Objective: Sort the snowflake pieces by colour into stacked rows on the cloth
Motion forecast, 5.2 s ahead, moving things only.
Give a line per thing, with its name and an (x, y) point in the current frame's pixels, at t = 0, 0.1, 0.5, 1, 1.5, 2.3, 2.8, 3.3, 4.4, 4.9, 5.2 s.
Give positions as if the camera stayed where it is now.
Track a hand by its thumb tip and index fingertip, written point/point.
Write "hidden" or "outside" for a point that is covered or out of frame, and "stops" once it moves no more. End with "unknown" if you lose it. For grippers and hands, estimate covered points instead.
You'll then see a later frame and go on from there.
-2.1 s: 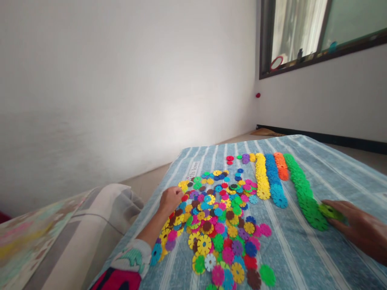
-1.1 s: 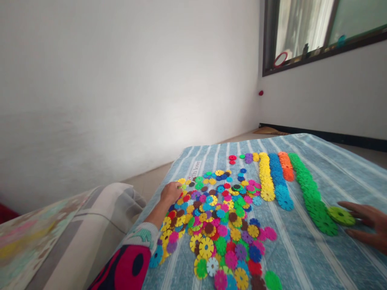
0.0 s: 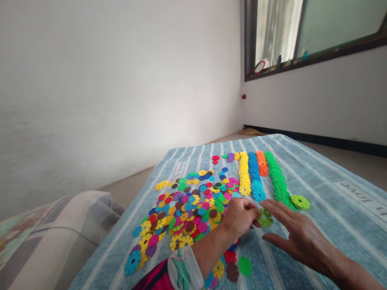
lime green snowflake piece: (265, 218) (272, 223) (273, 218) (305, 193) (300, 198) (295, 197) (300, 199) stops
green snowflake piece: hidden hidden hidden hidden hidden hidden (216, 184) hidden hidden (258, 197) (269, 200)
left hand: (261, 212)/(261, 216) (269, 213)/(269, 217) (270, 211)/(269, 215) (245, 204)/(246, 209) (229, 199)/(229, 205) (217, 185)/(222, 185) (210, 182)/(212, 181) (213, 187)/(219, 186) unknown
right hand: (267, 232)/(261, 206) (268, 229)/(258, 209) (272, 223)/(261, 208) (302, 196)/(300, 183) (297, 199)/(294, 188) (298, 194)/(293, 193) (284, 204)/(279, 208) (279, 210)/(275, 214) (278, 211)/(281, 221) (276, 210)/(279, 220) (267, 220)/(274, 229)

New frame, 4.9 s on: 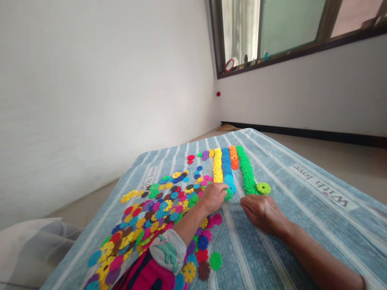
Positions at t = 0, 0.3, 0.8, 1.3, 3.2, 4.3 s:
green snowflake piece: (228, 194) (237, 196) (256, 198) (259, 205) (256, 204) (256, 204)
left hand: (225, 193)/(231, 194) (234, 192)/(241, 193) (252, 195)/(257, 198) (258, 199)/(259, 198) unknown
right hand: (245, 203)/(248, 213) (236, 215)/(243, 222) (231, 227)/(238, 232) (233, 226)/(235, 236) (231, 228)/(238, 233) (231, 224)/(237, 231)

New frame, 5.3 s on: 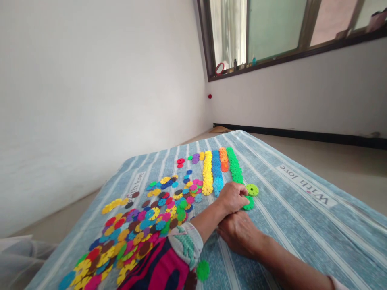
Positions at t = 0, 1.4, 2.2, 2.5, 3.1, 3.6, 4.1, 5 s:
green snowflake piece: (248, 203) (252, 211) stops
left hand: (247, 202)/(249, 200) (179, 237)/(182, 241) (155, 241)/(160, 244) (153, 236)/(158, 242) (156, 218)/(154, 219) (146, 219)/(152, 220) (156, 222)/(158, 220) (168, 213)/(166, 217)
right hand: (220, 225)/(218, 227) (222, 232)/(227, 239) (197, 229)/(203, 236) stops

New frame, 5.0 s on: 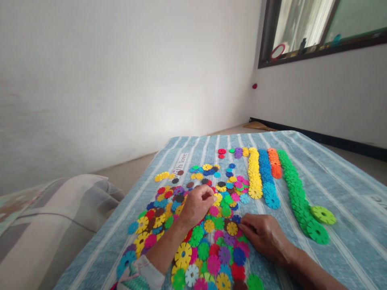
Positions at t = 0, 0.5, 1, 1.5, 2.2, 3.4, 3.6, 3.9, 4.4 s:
left hand: (214, 198)/(212, 201) (204, 195)/(203, 198) (206, 199)/(204, 202) (208, 201)/(207, 201) (209, 201)/(210, 198) (211, 196)/(214, 201) (210, 197)/(211, 203) (209, 199)/(211, 195) (212, 200)/(211, 201)

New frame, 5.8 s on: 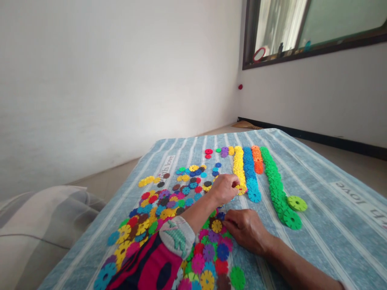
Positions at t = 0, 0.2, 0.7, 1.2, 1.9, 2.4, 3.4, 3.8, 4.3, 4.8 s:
yellow snowflake piece: (241, 189) (243, 191) (241, 192) (233, 190) (243, 199) (241, 199) (232, 197) (241, 190) (241, 192) (242, 196)
left hand: (236, 190)/(239, 191) (236, 191)/(240, 191) (234, 191)/(241, 191) (230, 192)/(231, 188) (240, 203)/(241, 198) (238, 201)/(240, 201) (226, 199)/(226, 201) (237, 191)/(234, 192) (238, 195)/(237, 190) (223, 192)/(223, 194)

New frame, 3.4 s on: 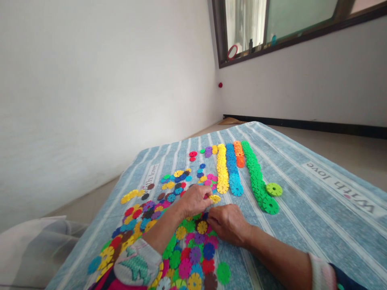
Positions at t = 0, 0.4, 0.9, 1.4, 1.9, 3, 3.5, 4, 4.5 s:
yellow snowflake piece: (215, 198) (224, 189) (225, 191) (226, 196) stops
left hand: (210, 201)/(210, 203) (221, 191)/(218, 192) (223, 194)/(221, 190) (208, 194)/(208, 196) (193, 199)/(195, 197) (209, 190)/(212, 187) (201, 201)/(206, 196) (168, 229)/(175, 219) (146, 221)/(151, 214)
right hand: (211, 219)/(214, 224) (211, 219)/(214, 224) (212, 220)/(215, 225) (212, 223)/(216, 231) (211, 223)/(217, 230) (211, 221)/(215, 228) (212, 222)/(216, 230) (212, 223)/(218, 231) (216, 218)/(218, 223)

